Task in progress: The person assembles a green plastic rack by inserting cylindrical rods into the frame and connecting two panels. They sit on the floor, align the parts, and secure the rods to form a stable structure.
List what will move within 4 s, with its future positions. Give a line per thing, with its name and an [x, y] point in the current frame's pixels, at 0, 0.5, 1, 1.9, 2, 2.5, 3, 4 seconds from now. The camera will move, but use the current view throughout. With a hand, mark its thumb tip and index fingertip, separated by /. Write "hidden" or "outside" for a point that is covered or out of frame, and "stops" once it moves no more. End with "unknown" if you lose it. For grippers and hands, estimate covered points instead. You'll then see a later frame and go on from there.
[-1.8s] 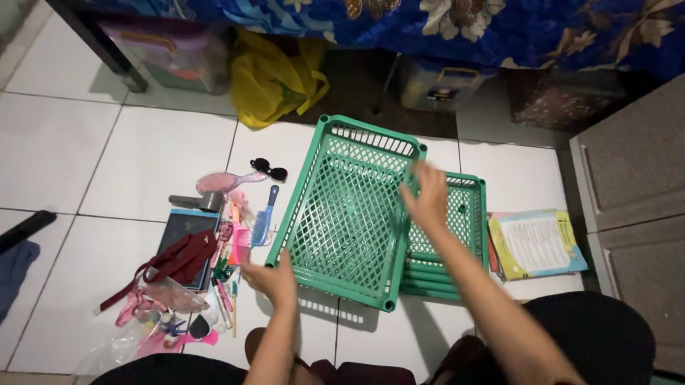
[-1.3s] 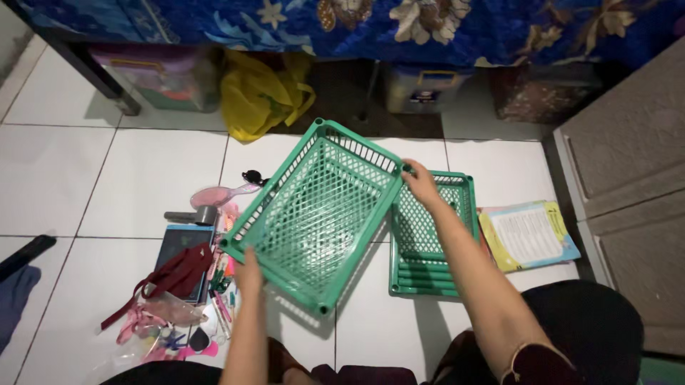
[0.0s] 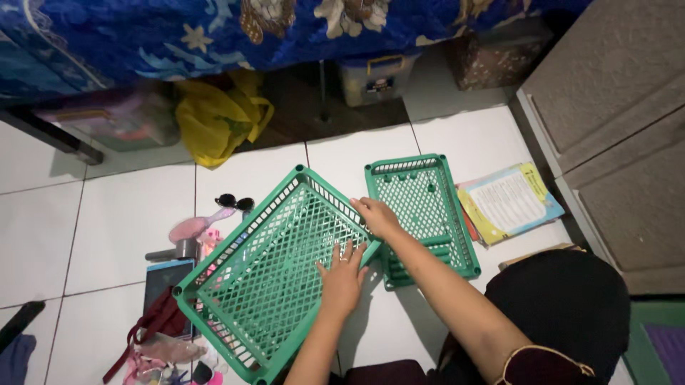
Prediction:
green plastic basket rack: [278, 273] [271, 270] [265, 275] [279, 273] [281, 273] [288, 257] [304, 241] [319, 239]
green plastic rod: [430, 241] [430, 241] [430, 241] [430, 241] [430, 241] [430, 241] [404, 247] [413, 253]
left hand: [365, 269]/[362, 245] [314, 240]/[284, 215] [313, 240]/[282, 213] [209, 293]/[161, 305] [209, 295]/[176, 304] [220, 303]/[232, 295] [267, 308]/[276, 298] [333, 308]/[336, 302]
right hand: [352, 201]/[356, 213] [303, 165]/[311, 165] [285, 169]/[296, 180] [335, 199]/[341, 200] [337, 207]/[340, 204] [390, 177]/[395, 174] [423, 250]/[424, 247] [431, 249]/[431, 241]

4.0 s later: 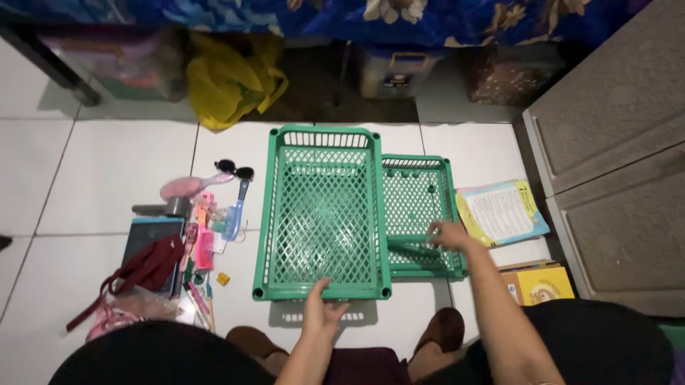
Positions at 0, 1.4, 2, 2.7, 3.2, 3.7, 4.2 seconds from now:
green plastic rod: [412, 241] [269, 107] [262, 103] [267, 108] [266, 110] [267, 118] [269, 108]
left hand: [326, 280]/[328, 278] [277, 241]/[258, 200] [267, 237]/[260, 200] [266, 241]/[261, 201] [267, 243]/[262, 200] [264, 244]/[260, 203] [264, 237]/[260, 201]
right hand: [427, 243]/[428, 236] [266, 97]/[279, 89] [253, 93]/[265, 87] [261, 100]/[267, 87] [215, 77]/[249, 92] [219, 94]/[253, 98] [380, 120]/[382, 109]

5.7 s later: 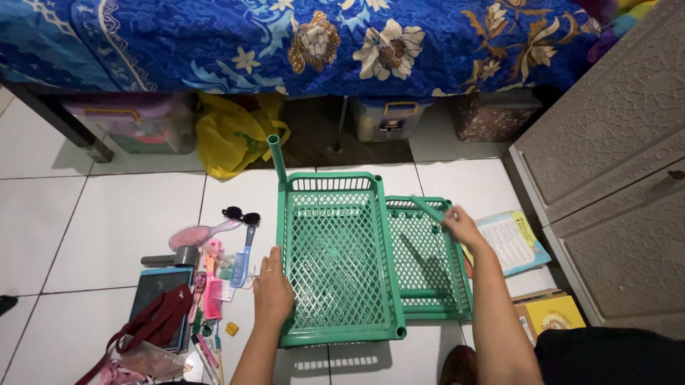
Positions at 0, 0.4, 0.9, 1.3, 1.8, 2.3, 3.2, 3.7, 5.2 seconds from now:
green plastic rod: [431, 212] [419, 173] [397, 162] [389, 160] [384, 158] [386, 153] [381, 156] [383, 159] [387, 158]
green plastic rod: [421, 293] [421, 293] [421, 293] [421, 293] [421, 293] [421, 293] [421, 293] [421, 293] [422, 239]
right hand: [441, 220]/[445, 216] [430, 174]/[435, 164] [406, 154]/[412, 148] [395, 151]/[401, 144] [388, 152]/[393, 145] [374, 113]/[381, 116] [351, 127]/[374, 138] [354, 127]/[374, 130] [428, 240]/[426, 249]

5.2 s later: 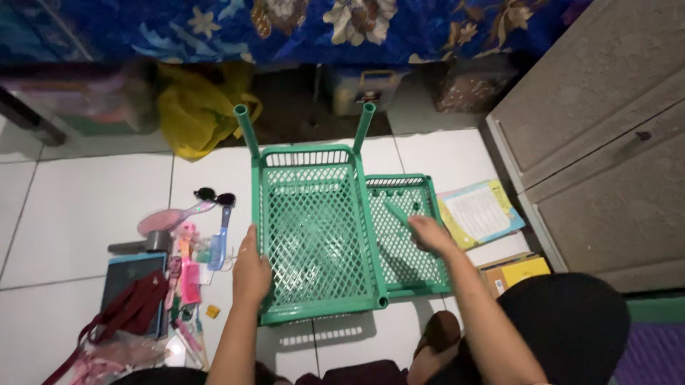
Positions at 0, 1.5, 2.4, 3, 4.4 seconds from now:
green plastic rod: [401, 216] [407, 300] [396, 302] [383, 297] [401, 301]
green plastic rod: [410, 286] hidden hidden hidden [397, 243]
left hand: [260, 259]/[249, 225] [266, 251]/[257, 240] [268, 252]/[260, 243] stops
right hand: [408, 218]/[406, 227] [413, 300]/[419, 281] [389, 285]/[382, 255] [362, 294]/[357, 270] [391, 237]/[388, 229]

